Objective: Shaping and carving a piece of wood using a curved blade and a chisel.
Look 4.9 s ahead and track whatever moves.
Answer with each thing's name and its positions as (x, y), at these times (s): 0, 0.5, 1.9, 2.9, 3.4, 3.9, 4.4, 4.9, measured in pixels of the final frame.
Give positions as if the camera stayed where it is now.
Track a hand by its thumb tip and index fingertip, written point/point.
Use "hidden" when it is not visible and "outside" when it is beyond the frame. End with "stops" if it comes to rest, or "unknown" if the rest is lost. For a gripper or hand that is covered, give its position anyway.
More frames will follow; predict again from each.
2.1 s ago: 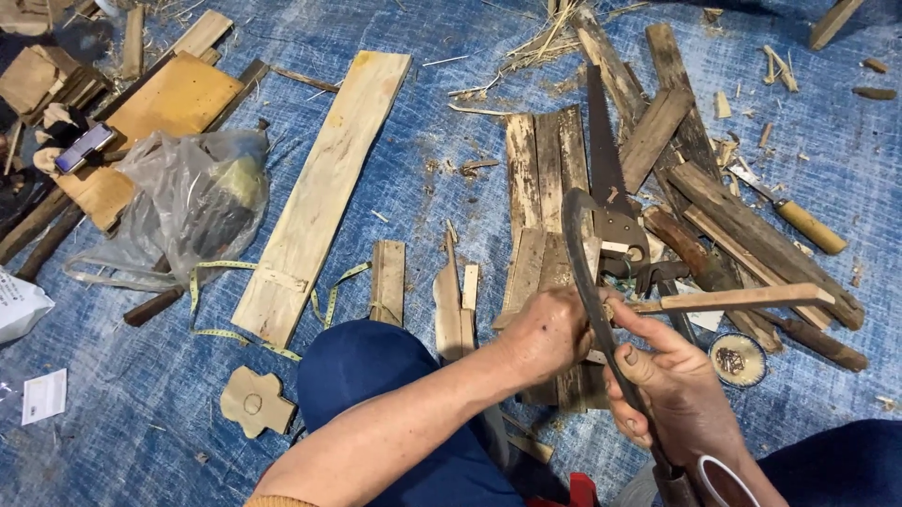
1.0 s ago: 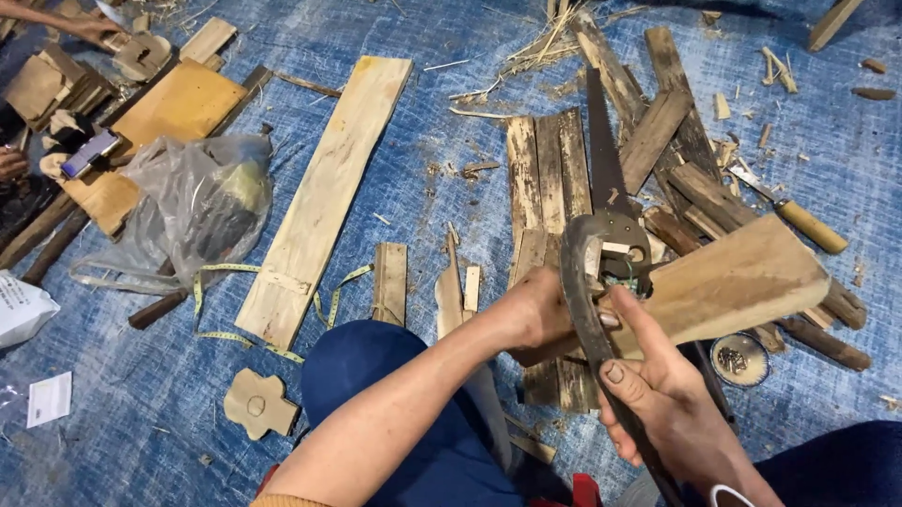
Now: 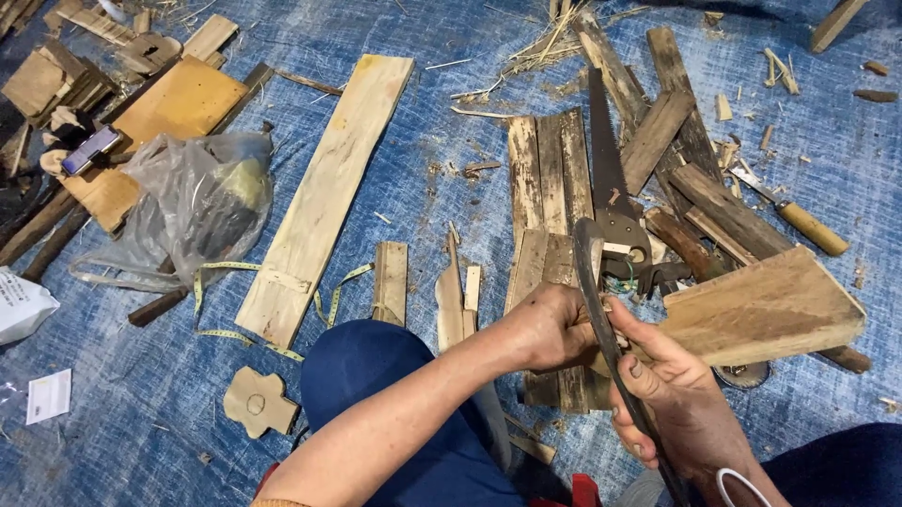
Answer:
carved wooden half-panel with semicircular notch: (684, 324) (680, 325) (675, 321) (673, 322) (652, 304) (663, 310) (663, 309) (671, 318)
left hand: (599, 332)/(574, 347) (589, 335)/(585, 340) (595, 337)/(577, 346) (604, 340)/(607, 337) (596, 321)/(596, 320) (594, 330)/(601, 325) (592, 325)/(611, 320) (588, 336)/(631, 323)
right hand: (627, 355)/(607, 301) (630, 357)/(608, 303) (624, 359)/(604, 306) (628, 358)/(603, 317) (628, 350)/(608, 320) (617, 367)/(603, 302) (621, 362)/(603, 309) (628, 353)/(609, 310)

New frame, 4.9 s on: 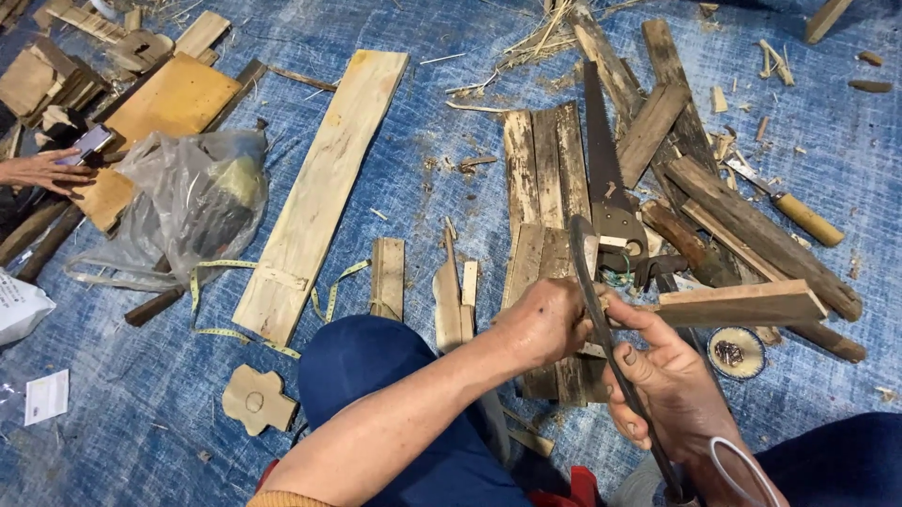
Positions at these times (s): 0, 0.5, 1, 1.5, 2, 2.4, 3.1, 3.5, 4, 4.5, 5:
curved dark blade with wooden handle: (606, 344) (610, 337) (603, 343) (612, 325) (611, 341) (638, 338) (640, 339) (678, 338) (630, 353) (632, 349) (623, 354)
carved wooden half-panel with semicircular notch: (667, 310) (665, 308) (657, 309) (598, 317) (572, 321) (590, 320) (608, 313) (608, 275) (673, 287) (690, 330) (686, 338)
left hand: (585, 329)/(626, 315) (586, 335)/(615, 335) (589, 332)/(614, 331) (599, 319)/(603, 333) (573, 317)/(580, 310) (554, 320)/(568, 304) (562, 334)/(569, 313) (571, 293)/(567, 290) (586, 336)/(581, 332) (594, 354)/(602, 325) (588, 351)/(596, 319)
right hand: (624, 345)/(605, 303) (627, 336)/(611, 318) (622, 339)/(601, 314) (626, 328)/(609, 304) (611, 306)/(601, 298) (641, 303)/(623, 306) (644, 307)/(624, 310) (691, 314)/(657, 295) (651, 370)/(648, 291) (648, 367)/(633, 297) (641, 367)/(621, 307)

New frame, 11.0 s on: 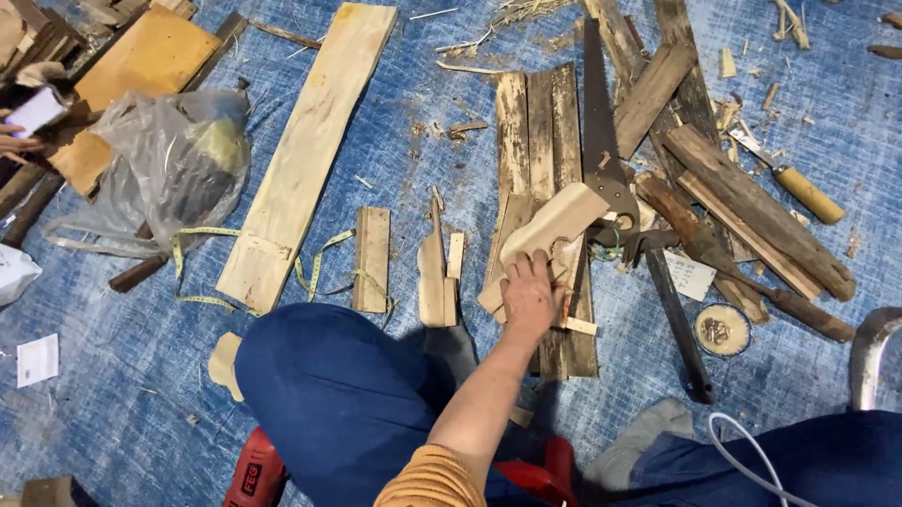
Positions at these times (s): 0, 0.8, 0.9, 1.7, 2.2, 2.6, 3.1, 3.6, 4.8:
carved wooden half-panel with semicircular notch: (544, 242) (514, 243) (511, 238) (494, 254) stops
carved wooden half-panel with thin pointed end: (434, 270) (434, 270) (434, 270) (421, 264) (422, 265) (424, 263) (418, 227) (523, 234) (553, 254)
left hand: (564, 290)/(538, 252) (498, 289)/(494, 287) (505, 293)/(499, 288) (440, 297)/(411, 298) (448, 291)/(405, 290) (431, 288)/(415, 294) (413, 252)/(410, 258) (483, 245)/(478, 246) (523, 258)/(518, 258)
right hand: (842, 285)/(846, 262) (547, 279)/(555, 262) (547, 277)/(555, 259) (527, 288)/(540, 273) (525, 295)/(530, 283) (524, 299)/(529, 286) (530, 296)/(532, 284) (615, 247)/(616, 243) (636, 245)/(633, 236)

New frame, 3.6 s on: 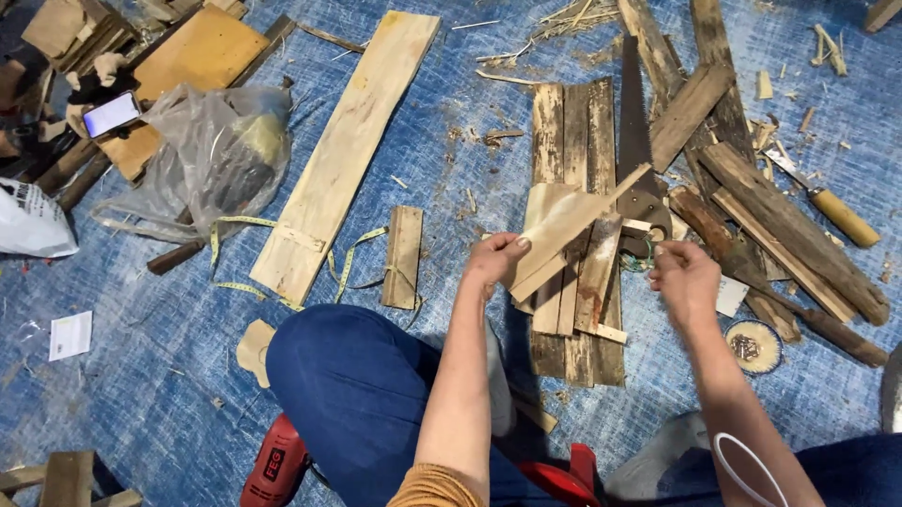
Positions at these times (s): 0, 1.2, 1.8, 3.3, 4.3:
carved wooden half-panel with thin pointed end: (567, 232) (596, 253) (582, 258) (597, 252) (599, 253)
left hand: (527, 240)/(520, 241) (566, 256)/(560, 255) (522, 201)/(511, 189) (545, 279)/(521, 253) (558, 277)/(523, 252)
right hand: (662, 250)/(662, 247) (684, 249)/(681, 240) (613, 276)/(613, 270) (610, 265)/(626, 254) (599, 272)/(624, 252)

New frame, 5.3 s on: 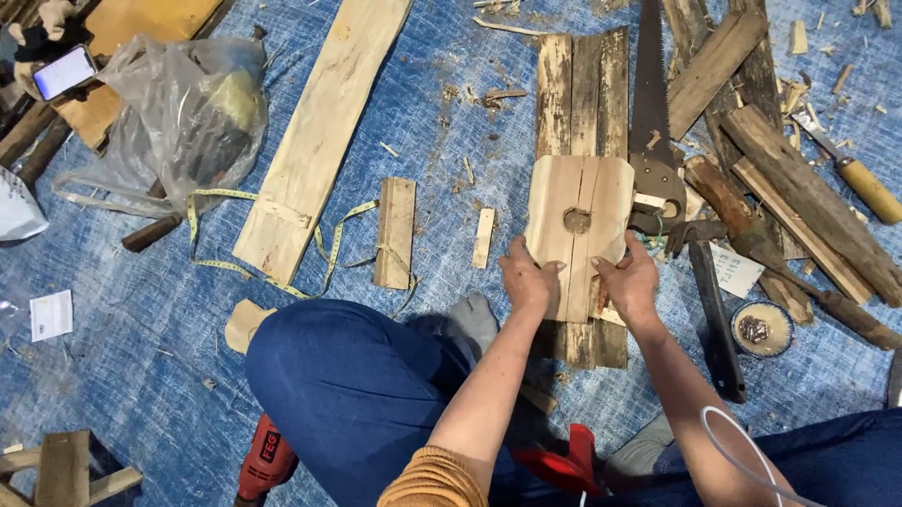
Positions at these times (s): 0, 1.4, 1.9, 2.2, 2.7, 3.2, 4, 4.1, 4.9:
left hand: (564, 264)/(523, 239) (562, 194)/(579, 150) (567, 208)/(579, 152) (568, 205)/(578, 151) (574, 204)/(572, 147) (573, 212)/(582, 147) (521, 218)/(490, 204) (525, 234)/(492, 224) (562, 249)/(529, 222)

